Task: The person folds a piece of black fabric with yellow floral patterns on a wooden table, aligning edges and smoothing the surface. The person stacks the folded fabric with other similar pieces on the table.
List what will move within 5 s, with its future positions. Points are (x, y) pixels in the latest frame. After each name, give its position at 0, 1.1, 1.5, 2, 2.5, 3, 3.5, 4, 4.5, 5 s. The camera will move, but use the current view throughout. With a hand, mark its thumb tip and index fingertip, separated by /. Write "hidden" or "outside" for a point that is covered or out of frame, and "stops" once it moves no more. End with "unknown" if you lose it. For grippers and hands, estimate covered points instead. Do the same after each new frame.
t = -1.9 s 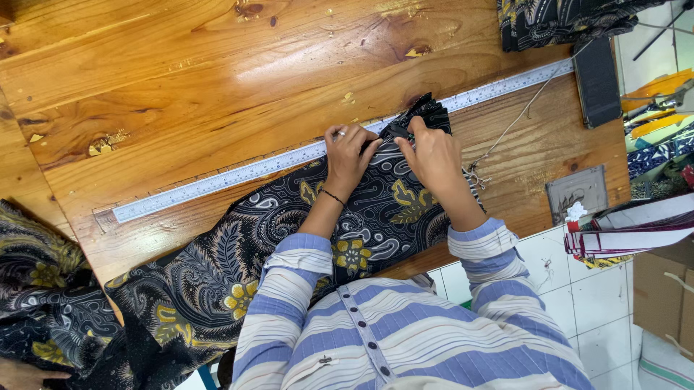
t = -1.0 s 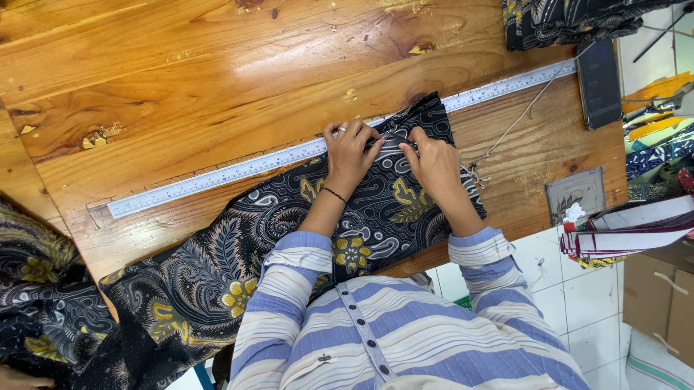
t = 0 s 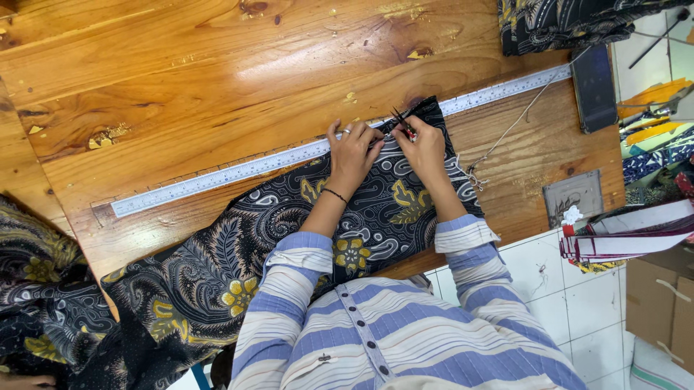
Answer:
black and yellow floral fabric: (295, 233) (296, 229) (300, 227) (300, 225) (300, 225) (297, 225) (296, 256) (298, 254) (271, 237) (344, 204)
small thread snips: (404, 124) (410, 130) (415, 138) (414, 143) (414, 142) (487, 139) (535, 191) (537, 208) stops
left hand: (382, 143)/(379, 137) (385, 142)/(383, 132) (389, 140)/(388, 135) (387, 136)/(386, 137) (389, 137)/(388, 137) (384, 153)/(390, 127) (325, 276)/(328, 264) (168, 326)/(120, 326) (298, 343)/(293, 316) (351, 306)/(324, 253)
right hand: (391, 128)/(398, 125) (402, 132)/(407, 126) (408, 140)/(419, 138) (408, 146)/(419, 144) (406, 144)/(417, 143) (479, 138)/(486, 140) (525, 194)/(542, 189) (372, 166)/(381, 129) (219, 228)/(202, 194) (283, 237)/(268, 206)

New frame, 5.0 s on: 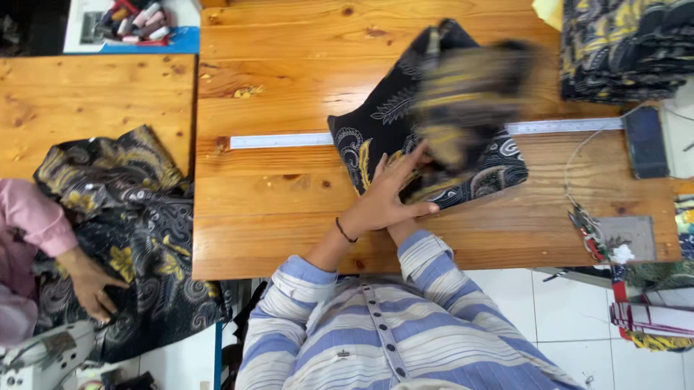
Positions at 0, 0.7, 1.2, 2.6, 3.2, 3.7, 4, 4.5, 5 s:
black and yellow floral fabric: (428, 125) (441, 131) (439, 142) (400, 179) (388, 137) (396, 151) (400, 142) (400, 142) (391, 157)
left hand: (417, 201)/(402, 165) (430, 208)/(410, 157) (391, 224)/(409, 203) (336, 210)/(357, 187) (335, 166)/(331, 170) (335, 186)/(338, 187) (321, 190)/(316, 176) (339, 174)/(338, 170) (300, 173)/(286, 154)
right hand: (373, 151)/(365, 137) (520, 171)/(482, 162) (539, 132)/(551, 117) (462, 187)/(441, 170) (444, 149)/(447, 170) (391, 130)/(396, 103) (400, 125)/(405, 102) (400, 125)/(406, 101) (390, 141)/(398, 118)

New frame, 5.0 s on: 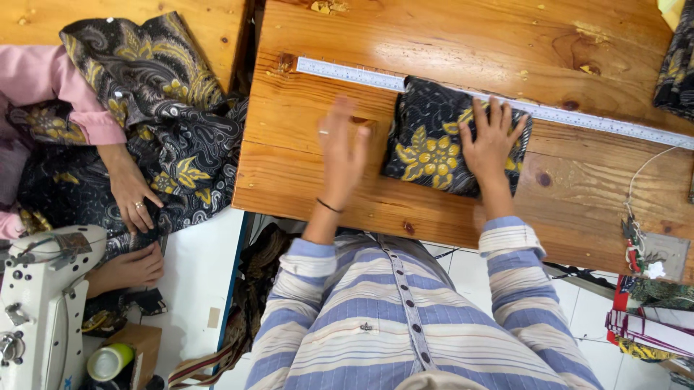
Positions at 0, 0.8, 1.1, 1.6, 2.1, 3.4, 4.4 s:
black and yellow floral fabric: (453, 139) (443, 176) (486, 183) (580, 119) (678, 145) (564, 134) (547, 126)
left hand: (363, 132)/(351, 107) (436, 145)/(432, 104) (471, 142)/(466, 107) (500, 198)/(503, 180) (476, 204)/(459, 181) (550, 200)/(539, 182) (540, 168)/(528, 131)
right hand: (460, 121)/(475, 97) (505, 149)/(499, 136) (527, 164)/(530, 144) (614, 150)/(627, 143) (622, 199)/(622, 174) (591, 211)/(602, 200) (601, 142)/(597, 120)

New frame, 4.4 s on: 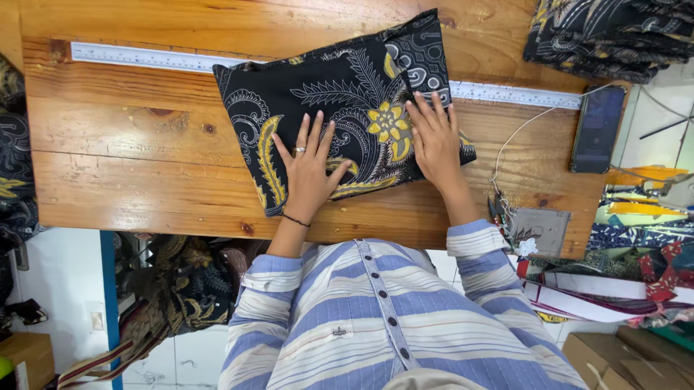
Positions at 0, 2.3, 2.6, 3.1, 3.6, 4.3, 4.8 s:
black and yellow floral fabric: (607, 24) (584, 64) (320, 119) (311, 121) (316, 111) (336, 122) (340, 152)
left hand: (353, 160)/(333, 121) (334, 159)/(315, 120) (259, 163)/(214, 125) (400, 169)/(395, 135) (394, 187)/(385, 143) (257, 185)/(230, 153) (372, 231)/(379, 194)
right hand: (417, 125)/(409, 99) (483, 107)/(572, 1) (402, 145)/(391, 119) (420, 162)/(427, 152) (418, 165)/(444, 175) (442, 121)/(425, 99) (619, 140)/(656, 116)

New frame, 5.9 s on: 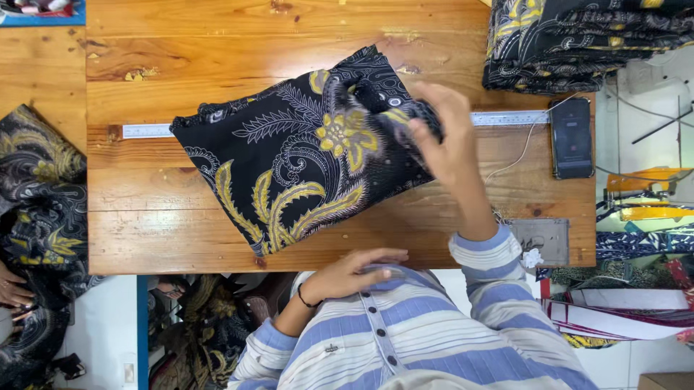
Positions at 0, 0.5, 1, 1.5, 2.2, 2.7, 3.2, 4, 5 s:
black and yellow floral fabric: (309, 152) (310, 144) (303, 143) (326, 143) (254, 16) (227, 1) stops
black and yellow floral fabric: hidden hidden hidden (520, 8) (520, 8) outside outside (320, 138) (322, 134)
left hand: (388, 274)/(402, 254) (379, 201)/(362, 173) (358, 204)/(338, 170) (263, 197)/(249, 188) (108, 19)/outside (288, 186)/(252, 149) (308, 187)/(275, 152) (365, 184)/(369, 157) (343, 190)/(333, 161)
right hand: (416, 124)/(420, 89) (389, 220)/(380, 212) (407, 183)/(427, 182) (448, 136)/(455, 126) outside outside outside (424, 75)/(425, 65) (454, 112)/(473, 97)

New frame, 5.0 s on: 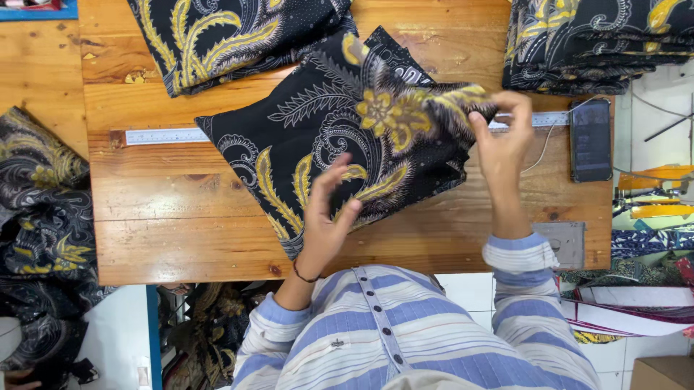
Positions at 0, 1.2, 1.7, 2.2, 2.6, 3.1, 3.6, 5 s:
black and yellow floral fabric: (336, 146) (349, 160) (355, 164) (355, 164) (355, 164) (355, 164) hidden hidden
black and yellow floral fabric: (596, 22) (596, 22) outside outside outside outside (348, 162) (331, 150)
left hand: (357, 203)/(345, 172) (267, 125)/(257, 112) (269, 133)/(242, 108) (387, 218)/(391, 182) (316, 231)/(312, 210) (312, 228)/(319, 199) (278, 206)/(274, 193) (387, 226)/(388, 220)
right hand: (470, 119)/(491, 103) (399, 144)/(402, 109) outside (468, 10)/outside (468, 46)/(471, 4) (464, 110)/(452, 51) (416, 160)/(429, 131) (405, 227)/(419, 218)

